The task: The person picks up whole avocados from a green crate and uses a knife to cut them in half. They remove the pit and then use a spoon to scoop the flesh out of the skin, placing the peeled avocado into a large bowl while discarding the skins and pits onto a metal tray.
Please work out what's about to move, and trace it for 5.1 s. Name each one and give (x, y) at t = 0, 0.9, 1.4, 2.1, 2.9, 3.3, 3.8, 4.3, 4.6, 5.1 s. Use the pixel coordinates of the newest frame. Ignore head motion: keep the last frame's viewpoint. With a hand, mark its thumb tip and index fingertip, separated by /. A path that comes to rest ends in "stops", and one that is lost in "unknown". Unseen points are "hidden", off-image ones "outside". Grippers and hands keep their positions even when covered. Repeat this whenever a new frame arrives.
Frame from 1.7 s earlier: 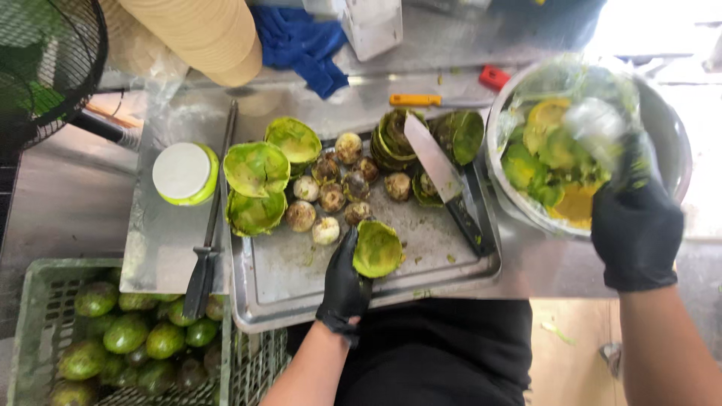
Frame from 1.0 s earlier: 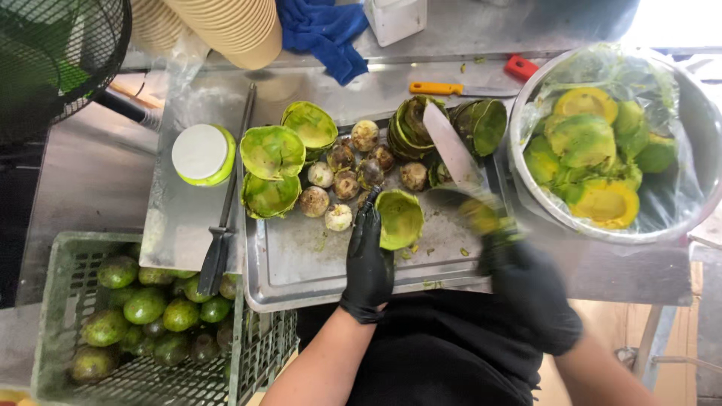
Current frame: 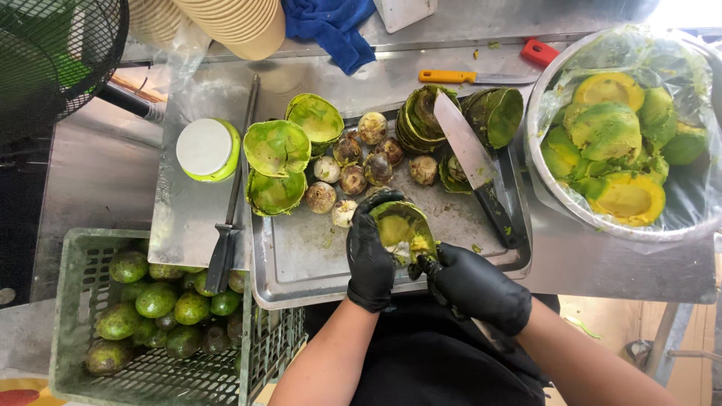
large metal spoon: (431, 271) (437, 294) (436, 290) (493, 273) (482, 268) (483, 268) (637, 150) (697, 129) outside outside
hollow avocado skin half: (400, 229) (391, 247) (403, 249) (338, 212) (271, 143) (258, 186) (265, 196) stops
scoop of avocado flesh: hidden hidden hidden (471, 214) (461, 220) (455, 215) (576, 160) (593, 157) (603, 155) (603, 155)
left hand: (369, 215)/(386, 197) (403, 261)/(393, 230) (391, 232)/(399, 219) (320, 205)/(324, 189) (251, 133)/(253, 107) (251, 176)/(231, 146) (498, 153)/(579, 159) (625, 116)/(624, 107) (568, 127)/(586, 129) (601, 148)/(642, 120)
right hand: (426, 264)/(422, 273) (431, 283)/(424, 282) (425, 278)/(418, 291) (482, 250)/(469, 243) (476, 254)/(462, 250) (478, 255)/(463, 251) (699, 173)/(688, 168) outside outside outside

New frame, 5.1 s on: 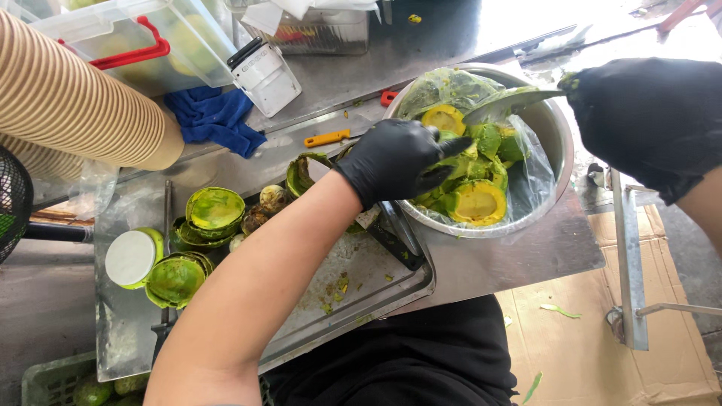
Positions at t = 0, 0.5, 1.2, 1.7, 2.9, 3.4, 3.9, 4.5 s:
large metal spoon: (519, 100) (507, 102) (426, 255) (383, 279) hidden hidden hidden hidden
black-handled kitchen knife: (381, 223) (381, 223) (381, 223) (352, 230) (279, 296) (282, 295) (309, 294) (285, 285)
whole green avocado: hidden hidden (173, 326) hidden (289, 275) (288, 274) (301, 269) (292, 269)
left hand: (447, 168)/(467, 141) (250, 282)/(248, 268) (209, 322)/(202, 323) (245, 375)/(237, 369) (258, 278)/(283, 252) (274, 285)/(271, 252) (321, 275)/(294, 265) (305, 278)/(282, 259)
right hand: (598, 95)/(596, 97) (534, 156)/(528, 145) (453, 267)/(445, 250) (417, 242)/(417, 225) (375, 320)/(372, 303) (370, 319)/(368, 299) (383, 323)/(384, 296) (369, 308)/(370, 286)

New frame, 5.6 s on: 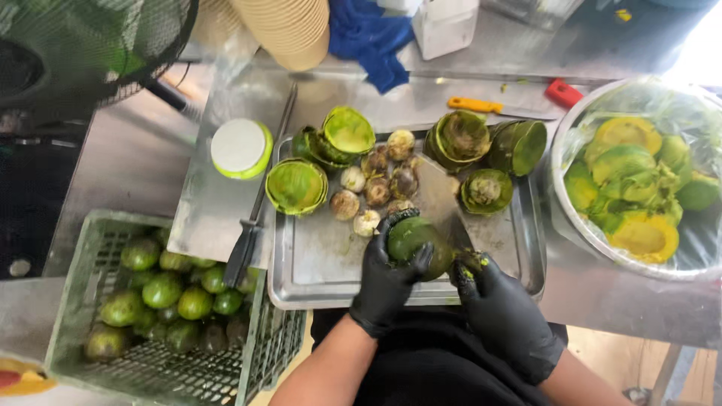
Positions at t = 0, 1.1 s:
whole green avocado: (417, 245) (422, 229)
right hand: (458, 269)/(460, 253) (474, 293)/(472, 269)

